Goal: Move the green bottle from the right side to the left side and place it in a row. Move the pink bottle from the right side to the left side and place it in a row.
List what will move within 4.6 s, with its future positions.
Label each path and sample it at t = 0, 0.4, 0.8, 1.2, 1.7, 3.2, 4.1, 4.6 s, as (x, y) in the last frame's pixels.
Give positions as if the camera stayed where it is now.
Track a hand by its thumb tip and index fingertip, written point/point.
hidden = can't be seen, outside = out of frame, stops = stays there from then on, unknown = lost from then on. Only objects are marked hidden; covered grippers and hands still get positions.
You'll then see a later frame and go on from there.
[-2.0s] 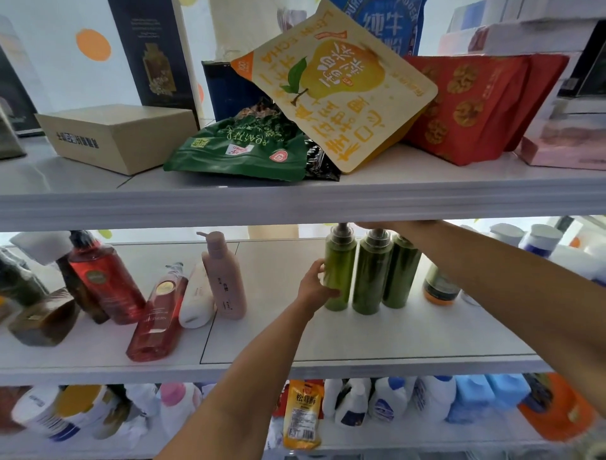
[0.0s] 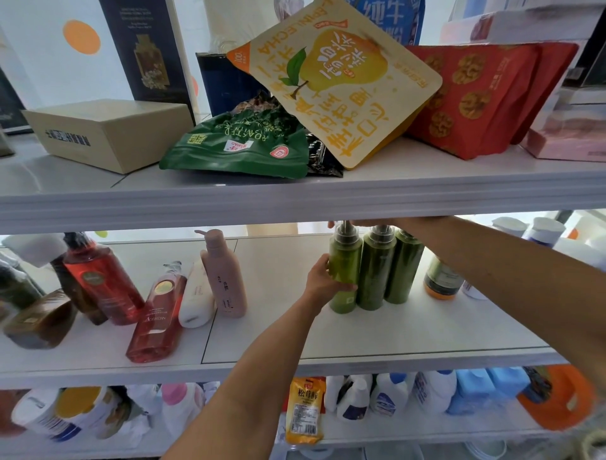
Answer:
pink pump bottle: (224, 278) (224, 278) (224, 278) (224, 278) (221, 279) (295, 273) (283, 273) (283, 273)
white pump bottle: (197, 295) (197, 295) (197, 295) (197, 295) (197, 295) (197, 295) (188, 291) (198, 278)
left hand: (357, 285)/(339, 261) (358, 283)/(335, 259) (338, 296)/(317, 266) (260, 325)/(250, 313) (221, 316)/(189, 279) (298, 281)/(280, 266) (223, 287)/(213, 267) (215, 292)/(187, 284)

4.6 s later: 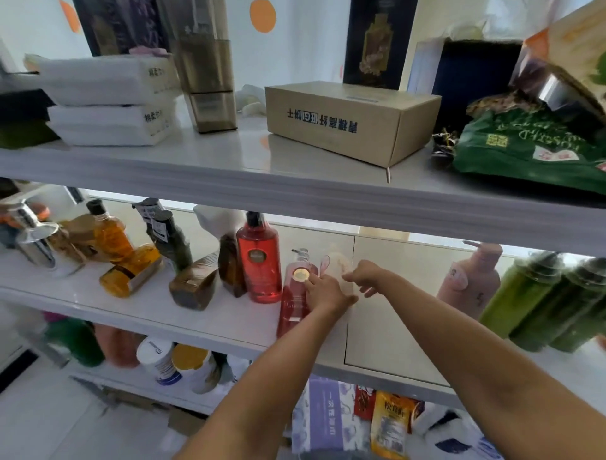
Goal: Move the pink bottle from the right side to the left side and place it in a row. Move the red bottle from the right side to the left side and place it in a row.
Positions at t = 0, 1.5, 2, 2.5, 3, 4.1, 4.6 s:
white pump bottle: (336, 273) (408, 279) (423, 280) (413, 282) stops
red pump bottle: (295, 296) (295, 296) (295, 296) (295, 296) (299, 292) (359, 267) (363, 265)
left hand: (356, 292)/(322, 276) (411, 307)/(390, 274) (424, 308)/(403, 277) (398, 304)/(387, 272) (314, 300)/(288, 284) (353, 277)/(340, 268) (354, 282)/(343, 264)

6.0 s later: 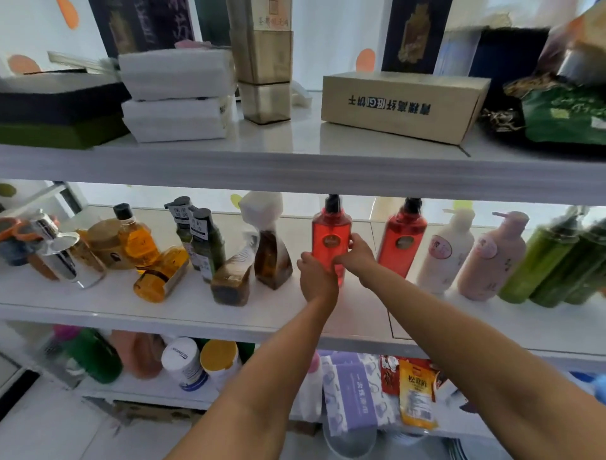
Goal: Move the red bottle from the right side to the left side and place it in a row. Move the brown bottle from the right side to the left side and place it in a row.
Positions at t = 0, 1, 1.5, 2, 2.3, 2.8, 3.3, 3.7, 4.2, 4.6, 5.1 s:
red pump bottle: (330, 242) (357, 242) stops
brown bottle with foam-wrapped top: (271, 254) (271, 254) (271, 254) (271, 254) (281, 252) (302, 252) (299, 250) (301, 250) (296, 250) (302, 251) (306, 250)
left hand: (329, 259)/(313, 259) (364, 261)/(342, 250) (283, 281)/(258, 267) (264, 255)/(262, 250) (276, 261)/(275, 246) (301, 266)/(296, 246) (286, 275)/(285, 249) (284, 275)/(290, 255) (295, 268)/(290, 245) (296, 259)/(293, 243) (309, 260)/(308, 253)
right hand: (333, 258)/(339, 241) (351, 261)/(353, 256) (301, 280)/(314, 274) (267, 252)/(277, 232) (285, 253)/(287, 235) (297, 252)/(308, 235) (306, 258)/(312, 236) (307, 261)/(311, 233) (282, 256)/(309, 235) (294, 266)/(323, 253) (318, 276)/(324, 279)

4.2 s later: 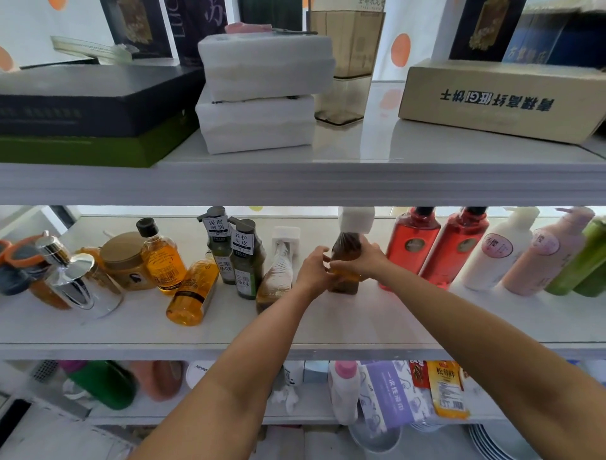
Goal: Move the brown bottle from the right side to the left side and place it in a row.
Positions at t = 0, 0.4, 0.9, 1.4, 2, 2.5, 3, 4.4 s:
brown bottle with foam-wrapped top: (347, 258) (356, 259) (360, 257) stops
brown bottle with foam-wrapped top: (276, 277) (276, 277) (276, 277) (276, 274) (297, 284) (304, 256) (306, 260) (317, 260)
left hand: (342, 276)/(330, 251) (343, 267)/(335, 249) (359, 267)/(353, 259) (293, 280)/(282, 253) (290, 271)/(286, 270) (286, 260)/(296, 247) (325, 247)/(300, 240) (307, 286)/(306, 261)
right hand: (329, 264)/(351, 239) (343, 274)/(371, 258) (367, 283)/(373, 285) (310, 280)/(309, 288) (305, 284)/(301, 293) (327, 263)/(313, 257) (318, 265)/(318, 249) (327, 297)/(321, 289)

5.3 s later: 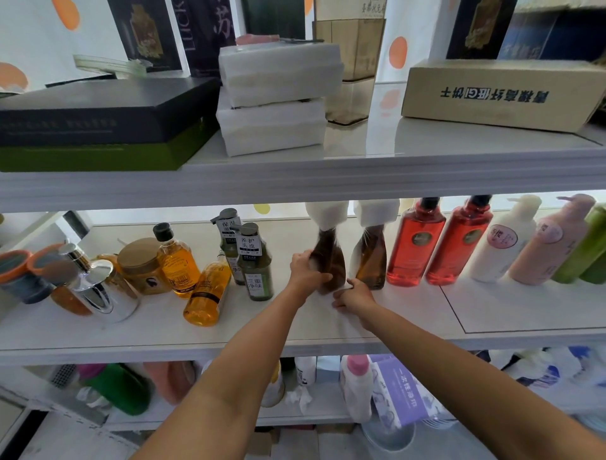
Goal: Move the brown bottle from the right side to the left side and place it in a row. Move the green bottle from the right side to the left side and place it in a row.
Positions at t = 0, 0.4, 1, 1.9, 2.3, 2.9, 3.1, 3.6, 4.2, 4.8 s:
dark green labelled pump bottle: (255, 264) (255, 264) (255, 264) (255, 264) (255, 263) (288, 253) (296, 252) stops
dark green labelled pump bottle: (233, 248) (233, 248) (233, 248) (233, 248) (233, 248) (233, 248) (233, 248) (233, 248) (235, 246) (255, 250)
left hand: (331, 277)/(319, 256) (325, 276)/(319, 253) (322, 274)/(320, 254) (311, 302)/(297, 283) (257, 294)/(249, 271) (279, 284)/(280, 266) (284, 289)/(283, 264) (295, 296)/(293, 267) (239, 270)/(228, 253) (261, 274)/(258, 262)
right hand: (337, 297)/(345, 278) (338, 297)/(344, 278) (345, 291)/(339, 290) (320, 310)/(317, 299) (261, 301)/(280, 270) (284, 280)/(288, 268) (289, 279)/(292, 268) (295, 284)/(297, 273) (242, 275)/(261, 249) (262, 274)/(266, 248)

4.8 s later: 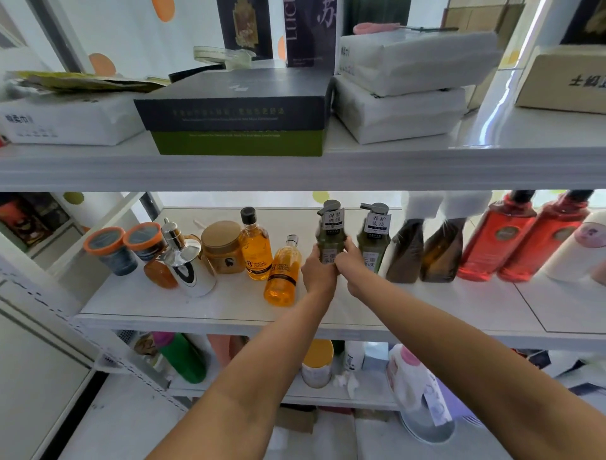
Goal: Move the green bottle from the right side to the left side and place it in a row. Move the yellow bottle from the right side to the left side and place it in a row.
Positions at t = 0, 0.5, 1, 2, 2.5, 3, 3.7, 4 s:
dark green labelled pump bottle: (330, 236) (339, 242) stops
yellow bottle with black cap: (283, 274) (283, 274) (287, 271) (298, 252) (305, 249) stops
yellow bottle with black cap: (256, 248) (256, 248) (256, 248) (256, 248) (256, 248) (256, 248) (268, 243) (271, 245)
left hand: (336, 259)/(332, 249) (329, 270)/(322, 250) (299, 279)/(270, 273) (293, 272)/(291, 255) (300, 268)/(301, 256) (241, 264)/(226, 249) (259, 256)/(262, 253) (265, 257)/(262, 246)
right hand: (338, 260)/(339, 235) (344, 269)/(348, 255) (290, 277)/(298, 285) (292, 276)/(309, 266) (303, 269)/(314, 284) (253, 275)/(275, 258) (258, 262)/(265, 254) (261, 264)/(257, 264)

